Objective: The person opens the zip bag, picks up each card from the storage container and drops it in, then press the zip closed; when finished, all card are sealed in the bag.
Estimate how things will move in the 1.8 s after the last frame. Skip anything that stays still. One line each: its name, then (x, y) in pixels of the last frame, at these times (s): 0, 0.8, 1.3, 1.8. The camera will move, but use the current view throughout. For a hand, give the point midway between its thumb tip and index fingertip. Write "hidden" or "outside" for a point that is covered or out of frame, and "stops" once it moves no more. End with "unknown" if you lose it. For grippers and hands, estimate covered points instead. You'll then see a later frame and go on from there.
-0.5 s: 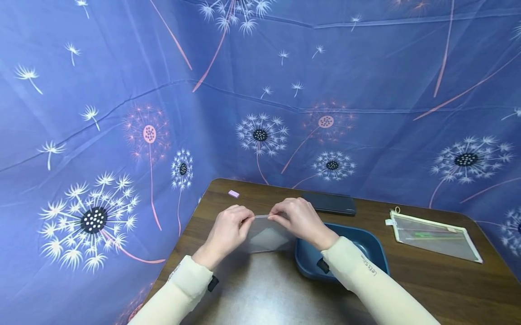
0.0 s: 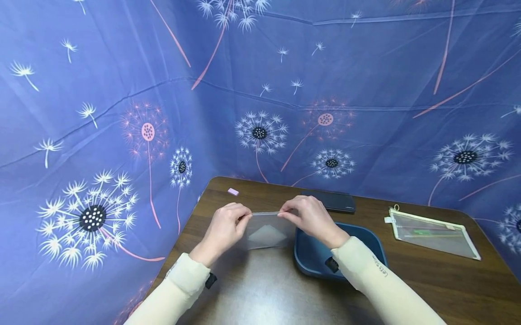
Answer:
clear zip bag with white cards: (266, 231) (265, 232) (264, 236) (263, 260)
left hand: (255, 218) (249, 219) (246, 223) (247, 232)
right hand: (284, 217) (293, 220) (294, 226) (292, 238)

